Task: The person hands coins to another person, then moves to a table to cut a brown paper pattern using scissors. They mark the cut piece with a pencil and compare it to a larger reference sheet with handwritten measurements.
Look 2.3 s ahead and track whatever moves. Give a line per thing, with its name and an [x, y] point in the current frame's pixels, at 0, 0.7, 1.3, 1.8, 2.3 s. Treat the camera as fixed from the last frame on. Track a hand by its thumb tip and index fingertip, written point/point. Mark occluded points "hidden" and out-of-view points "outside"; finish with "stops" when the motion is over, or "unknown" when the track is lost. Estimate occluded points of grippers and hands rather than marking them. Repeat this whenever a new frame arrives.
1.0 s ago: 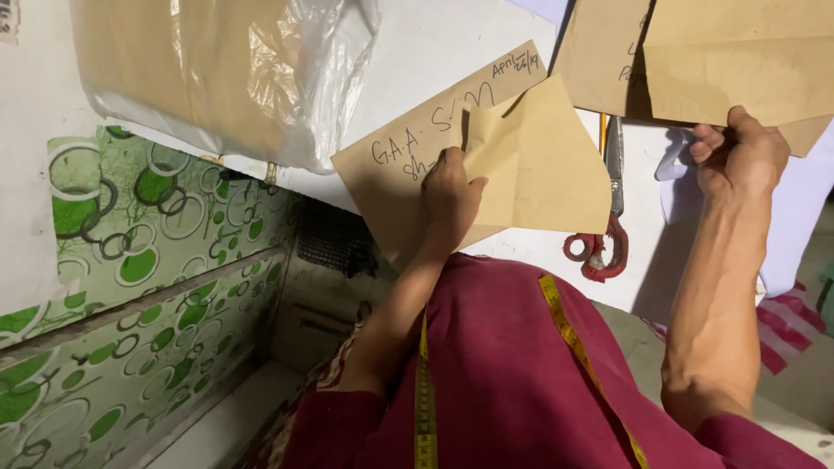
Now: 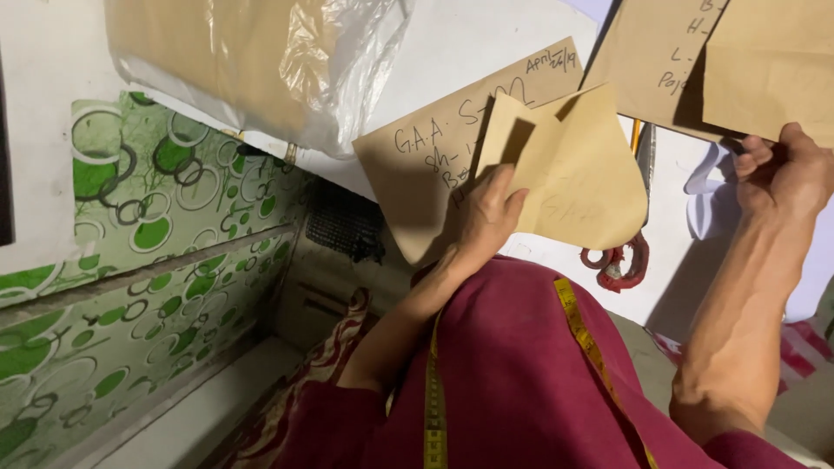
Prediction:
brown paper pattern piece: [563, 167] [550, 166] [518, 153] [497, 156] [491, 140]
brown paper pattern piece: [775, 68] [800, 63] [821, 81] [818, 77] [767, 78]
left hand: [524, 188]/[510, 183] [510, 201]/[512, 199] [459, 171]/[431, 145] [431, 185]/[420, 167] [637, 95]/[628, 95]
right hand: [783, 131]/[788, 138] [788, 127]/[783, 139] [779, 138]/[778, 147] [771, 137]/[773, 144] [733, 151]/[715, 164]

